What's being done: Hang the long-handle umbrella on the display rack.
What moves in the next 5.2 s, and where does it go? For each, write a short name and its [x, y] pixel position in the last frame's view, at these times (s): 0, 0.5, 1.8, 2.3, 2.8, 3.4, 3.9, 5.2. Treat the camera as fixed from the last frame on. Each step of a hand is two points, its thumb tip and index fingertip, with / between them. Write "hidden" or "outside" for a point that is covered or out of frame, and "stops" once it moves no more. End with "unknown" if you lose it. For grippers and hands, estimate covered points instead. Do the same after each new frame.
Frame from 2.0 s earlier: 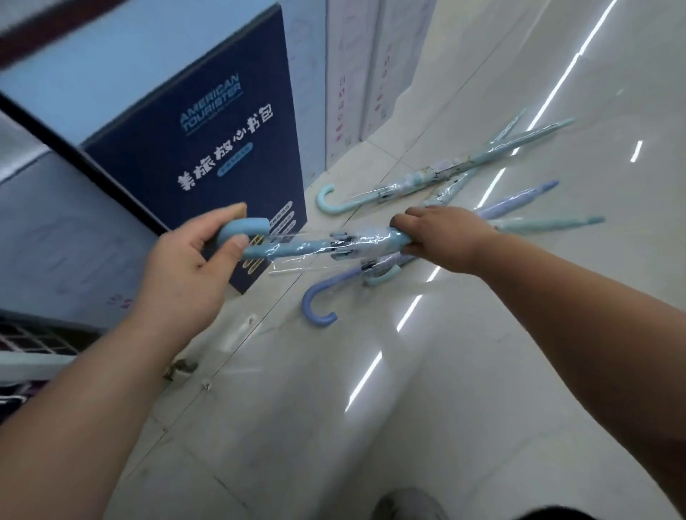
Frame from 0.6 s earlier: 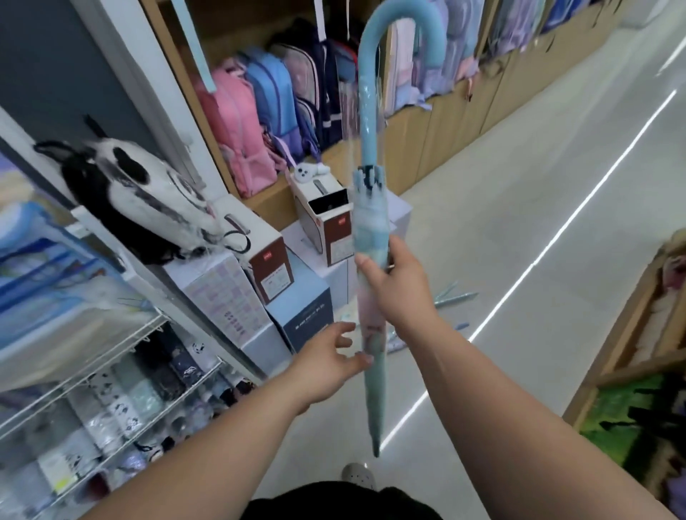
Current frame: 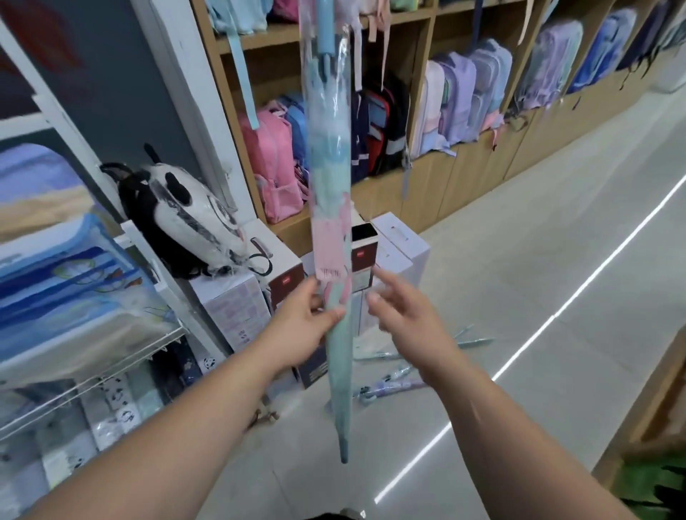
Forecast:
light blue and mint umbrella with pink print: [330, 209] outside outside hidden hidden hidden outside outside
left hand: [341, 309]/[345, 280] [274, 131]/[281, 101] outside outside outside outside outside outside
right hand: [367, 294]/[370, 267] [295, 236]/[285, 224] outside outside outside outside outside outside

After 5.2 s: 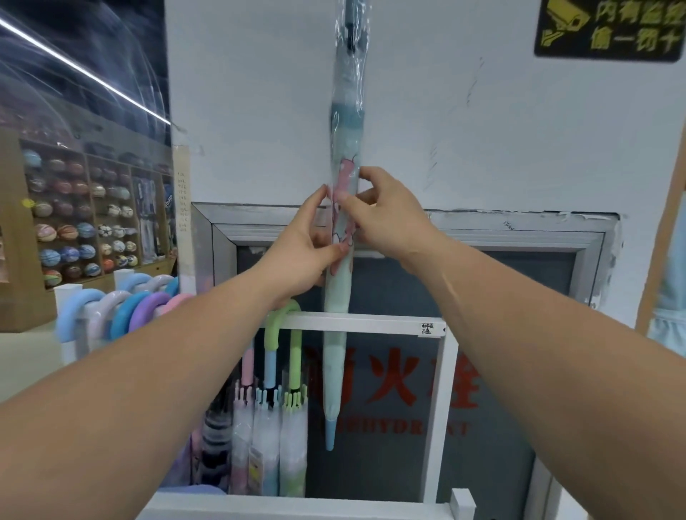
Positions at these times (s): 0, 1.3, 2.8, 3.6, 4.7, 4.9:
light blue and mint umbrella with pink print: [345, 182] [341, 256] [332, 349] [334, 374] [322, 460] [321, 468]
left hand: [349, 243]/[328, 186] [344, 226]/[336, 201] [342, 252]/[328, 244] [348, 289]/[337, 284] [331, 290]/[333, 287] [331, 311]/[326, 307]
right hand: [338, 190]/[346, 175] [335, 253]/[339, 248] [332, 287]/[335, 282] [342, 181]/[346, 164] [318, 326]/[320, 297] [315, 343]/[320, 315]

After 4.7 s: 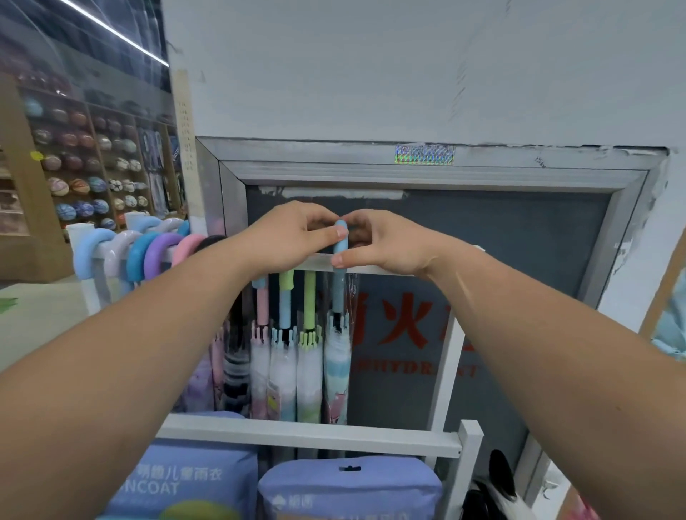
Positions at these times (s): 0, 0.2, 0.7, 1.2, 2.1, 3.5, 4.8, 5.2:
light blue and mint umbrella with pink print: [337, 391] [336, 399] [336, 399] [339, 393] [339, 366] stops
left hand: [346, 229]/[347, 228] [345, 252]/[340, 248] [354, 261]/[352, 237] [364, 257]/[353, 230] [518, 449]/[498, 358] outside outside outside
right hand: [332, 266]/[333, 238] [329, 283]/[334, 257] [390, 265]/[382, 252] [394, 259]/[383, 247] [608, 507]/[610, 454] outside outside outside

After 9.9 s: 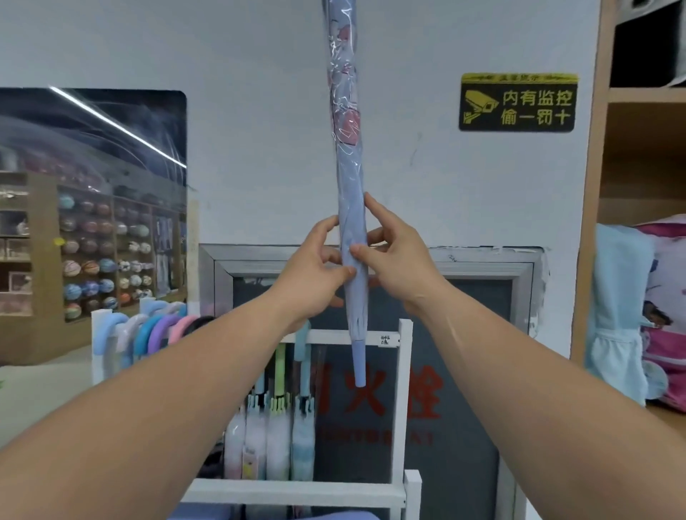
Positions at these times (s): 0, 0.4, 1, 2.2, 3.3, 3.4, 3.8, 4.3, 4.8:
lavender umbrella with cartoon print: [344, 80] [338, 52] [340, 85] [334, 176] [338, 245] [339, 249] [338, 256] [341, 278] [337, 299]
left hand: [355, 266]/[349, 218] [340, 226]/[336, 175] [339, 233]/[332, 189] [335, 249]/[327, 216] [332, 258]/[324, 232] [333, 254]/[324, 224] [342, 259]/[328, 222] [341, 276]/[331, 242] [331, 267]/[328, 245]
right hand: [353, 245]/[363, 193] [344, 210]/[356, 159] [341, 223]/[350, 179] [335, 291]/[345, 251] [337, 288]/[341, 254] [338, 290]/[344, 254] [335, 298]/[341, 263] [338, 247]/[344, 234] [335, 271]/[340, 264]

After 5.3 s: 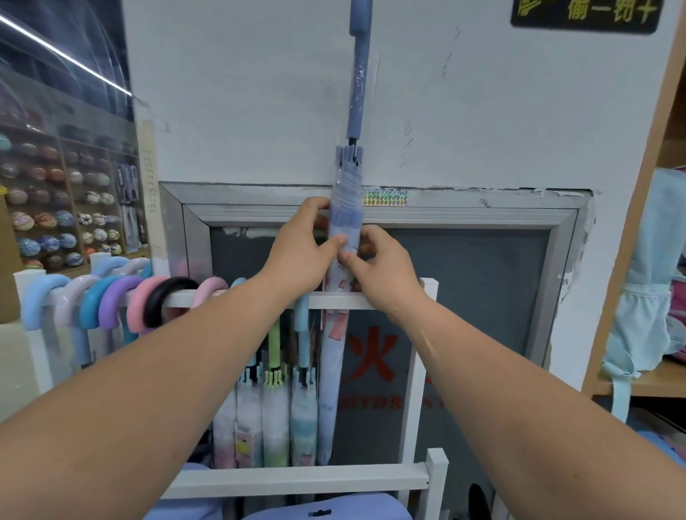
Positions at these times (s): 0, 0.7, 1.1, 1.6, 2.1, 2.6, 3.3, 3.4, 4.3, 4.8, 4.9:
lavender umbrella with cartoon print: [339, 284] [337, 294] [332, 321] [334, 330] [335, 348] [334, 393] [334, 454] [333, 454] [336, 450] [319, 484] [319, 484]
left hand: [342, 234]/[337, 204] [339, 246]/[333, 205] [331, 225]/[328, 208] [339, 235]/[331, 208] [343, 264]/[334, 240] [316, 225]/[321, 217] [337, 275]/[338, 263] [336, 283]/[339, 274] [306, 307]/[308, 267] [377, 410]/[372, 344] [434, 472]/[418, 390]
right hand: [342, 249]/[344, 237] [338, 228]/[336, 224] [333, 253]/[339, 250] [354, 206]/[356, 213] [346, 128]/[356, 109] [341, 204]/[346, 169] [316, 320]/[328, 277] [321, 328]/[332, 283] [339, 313]/[341, 269] [458, 421]/[470, 362] [517, 495]/[528, 425]

